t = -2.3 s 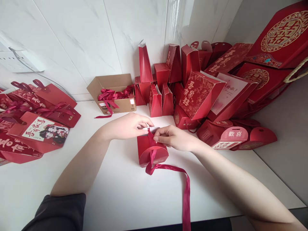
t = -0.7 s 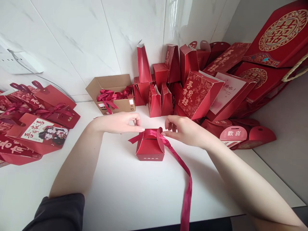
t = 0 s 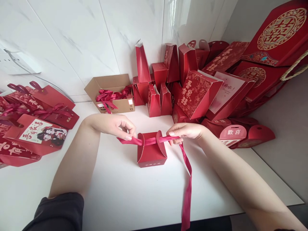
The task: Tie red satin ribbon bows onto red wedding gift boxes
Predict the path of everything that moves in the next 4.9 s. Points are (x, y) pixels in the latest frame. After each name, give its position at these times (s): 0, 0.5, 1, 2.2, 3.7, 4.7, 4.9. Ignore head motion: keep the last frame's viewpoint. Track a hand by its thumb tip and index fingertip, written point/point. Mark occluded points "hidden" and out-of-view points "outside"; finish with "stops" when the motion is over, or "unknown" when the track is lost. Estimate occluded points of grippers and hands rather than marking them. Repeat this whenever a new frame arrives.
small red gift box: (152, 151) (145, 150) (143, 157) (135, 156) (166, 148) (169, 156) (167, 158)
red satin ribbon: (180, 144) (142, 141) (142, 143) (154, 132) (167, 96) (193, 100) (191, 102)
left hand: (132, 139)/(126, 142) (97, 101)/(91, 112) (95, 72)/(93, 89) (170, 79)/(166, 83) (166, 140)/(175, 128) (170, 155)/(178, 149) (173, 158)/(174, 151)
right hand: (168, 134)/(172, 145) (174, 125)/(179, 133) (189, 102)/(182, 106) (171, 81)/(164, 97) (179, 43)/(180, 61) (213, 57)/(214, 70) (213, 58)/(214, 71)

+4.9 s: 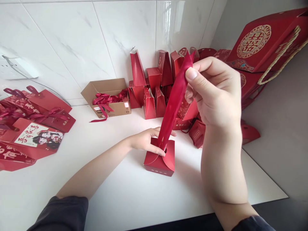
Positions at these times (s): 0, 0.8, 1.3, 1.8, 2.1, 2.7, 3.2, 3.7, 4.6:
small red gift box: (160, 158) (157, 148) (155, 145) (169, 147) (170, 146) (175, 155) (170, 151) (167, 150) (154, 149)
red satin ribbon: (174, 106) (172, 98) (180, 92) (186, 92) (182, 91) (186, 95) (183, 92) (177, 95) (154, 137)
left hand: (165, 158)/(165, 152) (161, 146)/(166, 137) (160, 140)/(162, 136) (169, 138)/(167, 133) (166, 134)/(171, 138) (173, 147)/(175, 145) (172, 143)/(175, 141) (173, 145)/(174, 140) (155, 145)/(157, 144)
right hand: (188, 69)/(190, 80) (185, 72)/(186, 81) (201, 64)/(199, 75) (203, 63)/(199, 74) (199, 62)/(197, 77) (200, 63)/(196, 75) (199, 62)/(195, 75) (189, 67)/(187, 78) (161, 129)/(165, 135)

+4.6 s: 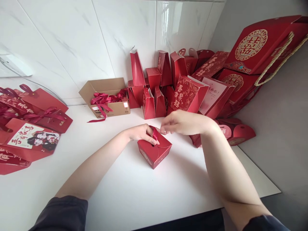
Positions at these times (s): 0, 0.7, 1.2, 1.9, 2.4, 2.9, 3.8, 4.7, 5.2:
small red gift box: (154, 149) (154, 151) (150, 162) (151, 153) (152, 148) (153, 148) (154, 150) stops
red satin ribbon: (155, 137) (149, 131) (145, 138) (147, 130) (151, 128) (153, 128) (154, 130) (155, 131) (153, 131)
left hand: (156, 145)/(158, 144) (156, 148)/(159, 145) (149, 152)/(158, 147) (151, 153)/(157, 144) (154, 140)/(151, 131) (153, 138)/(155, 132) (154, 139)/(157, 133) (157, 135)/(158, 135) (158, 135)/(159, 134)
right hand: (163, 128)/(166, 135) (158, 133)/(150, 137) (151, 153)/(149, 156) (151, 146)/(153, 148) (152, 133)/(151, 134) (153, 134)/(154, 135) (155, 137)/(155, 138) (159, 135)/(159, 134) (156, 135)/(157, 134)

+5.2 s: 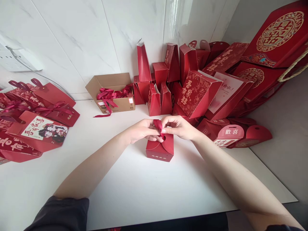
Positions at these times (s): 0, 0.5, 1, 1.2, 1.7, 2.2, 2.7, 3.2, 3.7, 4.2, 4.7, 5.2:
red satin ribbon: (158, 127) (159, 127) (157, 127) (156, 126) (157, 127) (157, 128) (160, 127) (164, 136) (165, 144) (169, 144) (165, 133) (164, 131)
left hand: (164, 132)/(164, 131) (160, 136)/(164, 130) (162, 134)/(163, 135) (164, 138)/(164, 138) (166, 132)/(167, 135) (166, 133)/(168, 136) (165, 127)/(170, 134) (164, 126)/(166, 136) (165, 127)/(168, 137) (165, 128)/(168, 136) (166, 129)/(165, 137) (167, 129)/(165, 138)
right hand: (162, 132)/(163, 131) (163, 130)/(164, 130) (161, 133)/(160, 132) (160, 132)/(157, 132) (165, 128)/(157, 129) (160, 126)/(161, 130) (165, 121)/(167, 121) (174, 146)/(178, 141) (185, 171)/(181, 165) (165, 136)/(176, 140) (169, 131)/(171, 132) (171, 131)/(169, 132)

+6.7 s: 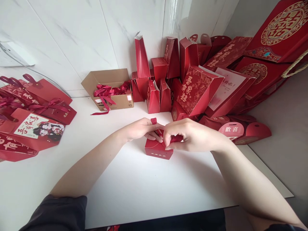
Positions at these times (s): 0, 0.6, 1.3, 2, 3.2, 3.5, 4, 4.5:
small red gift box: (159, 145) (158, 143) (158, 144) (162, 139) (162, 139) (162, 139) (165, 144) (155, 131)
red satin ribbon: (160, 133) (157, 130) (160, 141) (153, 135) (153, 133) (153, 133) (157, 135) (158, 135)
left hand: (164, 125)/(167, 134) (165, 140)/(168, 137) (161, 138)/(163, 136) (159, 127)/(154, 131) (157, 129)/(153, 130) (158, 129)/(154, 131) (159, 131)/(158, 135) (152, 124)/(151, 124)
right hand: (170, 145)/(170, 149) (169, 159)/(167, 164) (166, 135)/(161, 132) (164, 130)/(160, 131) (168, 129)/(164, 132) (169, 129)/(164, 132) (172, 129)/(164, 132) (157, 133)/(164, 131)

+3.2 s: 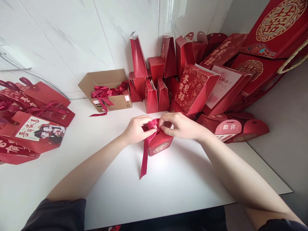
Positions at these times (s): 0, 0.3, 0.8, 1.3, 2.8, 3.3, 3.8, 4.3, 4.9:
small red gift box: (159, 139) (159, 139) (162, 144) (152, 131) (154, 141) stops
red satin ribbon: (151, 133) (151, 134) (154, 135) (155, 135) (157, 128) (156, 128) (155, 127) (154, 133) (158, 135)
left hand: (155, 129)/(151, 130) (156, 129)/(151, 131) (156, 131)/(155, 135) (150, 124)/(149, 125) (155, 137)/(150, 135) (156, 133)/(151, 133) (155, 129)/(150, 131) (156, 126)/(153, 128) (157, 127)/(157, 128)
right hand: (165, 129)/(161, 132) (166, 129)/(161, 132) (169, 128)/(161, 132) (154, 133)/(161, 131) (160, 122)/(160, 127) (162, 131)/(155, 131) (161, 124)/(162, 128) (160, 143)/(164, 142) (160, 135)/(159, 133)

